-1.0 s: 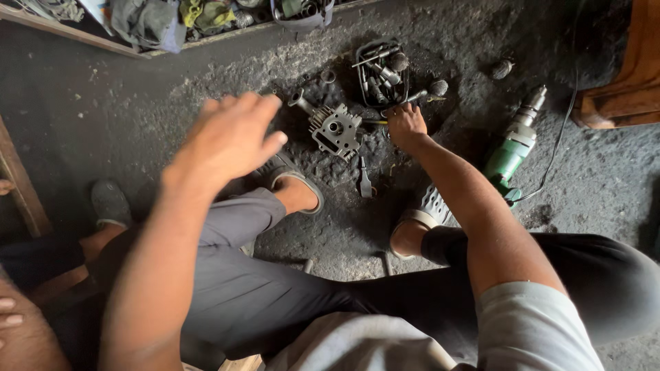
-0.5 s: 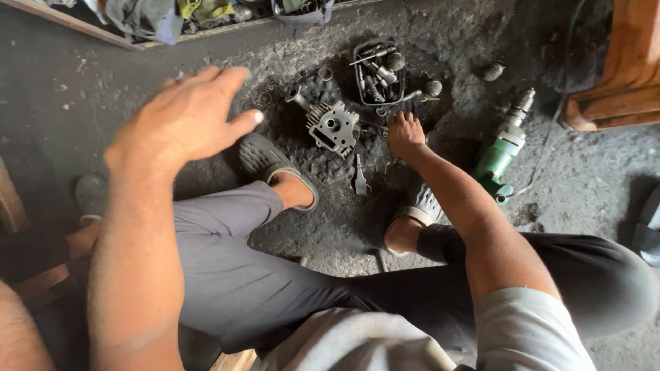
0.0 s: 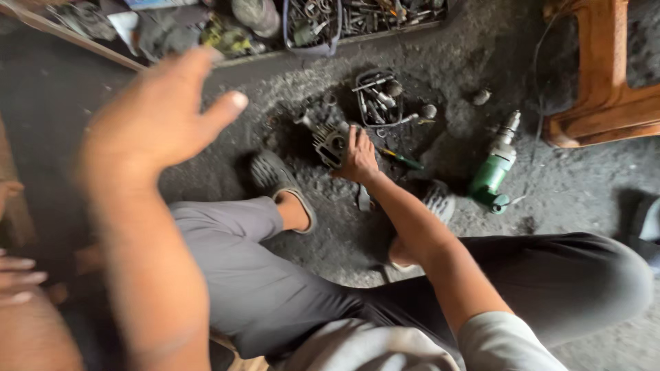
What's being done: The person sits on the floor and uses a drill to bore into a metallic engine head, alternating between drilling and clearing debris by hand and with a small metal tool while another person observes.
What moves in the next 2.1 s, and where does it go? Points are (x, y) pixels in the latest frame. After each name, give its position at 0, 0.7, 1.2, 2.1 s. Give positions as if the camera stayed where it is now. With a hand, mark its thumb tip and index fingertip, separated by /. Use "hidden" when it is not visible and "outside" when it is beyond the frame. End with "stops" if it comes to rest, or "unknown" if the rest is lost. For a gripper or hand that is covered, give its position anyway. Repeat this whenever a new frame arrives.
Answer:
metal engine cylinder head: (332, 144) (256, 145) (230, 163) hidden
left hand: (238, 101)/(207, 54) (369, 254)/(363, 248) (365, 242)/(360, 233) (364, 245)/(360, 241)
right hand: (332, 174)/(356, 124) (291, 172)/(311, 95) (282, 188)/(291, 109) outside

